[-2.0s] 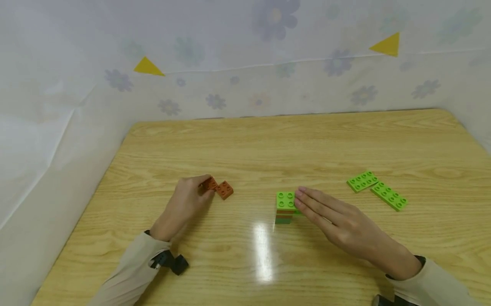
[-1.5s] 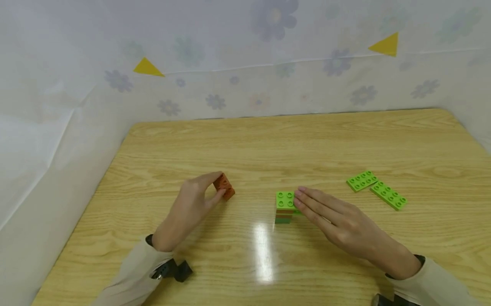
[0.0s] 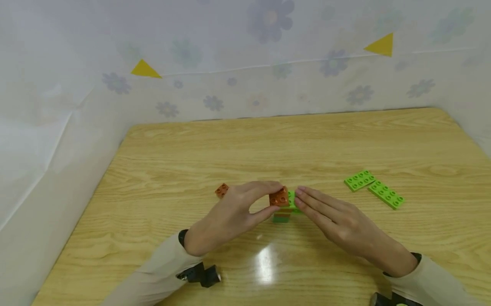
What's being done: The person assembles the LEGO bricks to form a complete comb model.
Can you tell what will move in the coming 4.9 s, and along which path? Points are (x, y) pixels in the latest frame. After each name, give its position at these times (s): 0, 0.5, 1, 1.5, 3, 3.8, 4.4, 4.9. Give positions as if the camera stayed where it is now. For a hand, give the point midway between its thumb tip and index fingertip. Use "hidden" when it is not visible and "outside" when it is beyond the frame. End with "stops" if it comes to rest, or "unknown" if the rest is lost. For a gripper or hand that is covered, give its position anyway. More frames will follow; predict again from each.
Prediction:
left hand: (283, 200) (286, 200) (283, 202) (284, 202) (283, 205) (289, 189) stops
right hand: (305, 208) (306, 209) (300, 207) (299, 207) (299, 204) (299, 209) (364, 192) (386, 197)

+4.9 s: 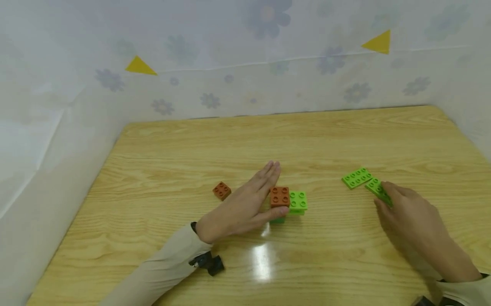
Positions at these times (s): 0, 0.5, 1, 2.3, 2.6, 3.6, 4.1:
lime green LEGO plate: (382, 192) (379, 193) (353, 189) (334, 183) (323, 183) (290, 193) (291, 192)
right hand: (383, 194) (385, 196) (358, 193) (342, 188) (331, 189) (298, 200) (297, 199)

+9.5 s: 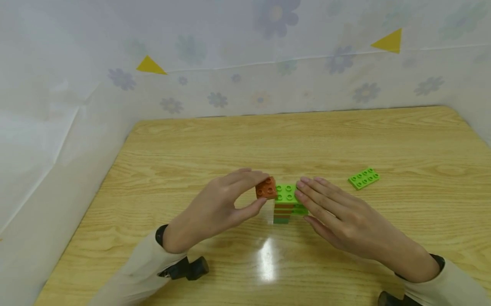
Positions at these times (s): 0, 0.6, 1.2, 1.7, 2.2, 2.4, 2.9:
brown square LEGO brick: (266, 188) (281, 190) (285, 188) stops
left hand: (270, 190) (284, 191) (288, 191) (289, 193) (285, 195) (282, 197) (281, 199)

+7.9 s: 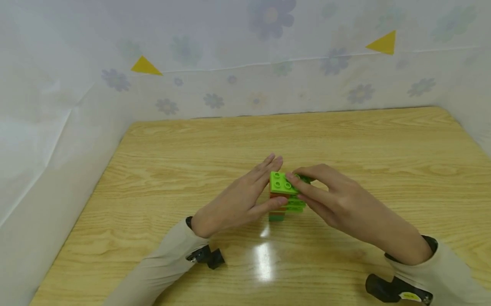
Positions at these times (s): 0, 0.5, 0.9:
left hand: (284, 180) (280, 192) (278, 200)

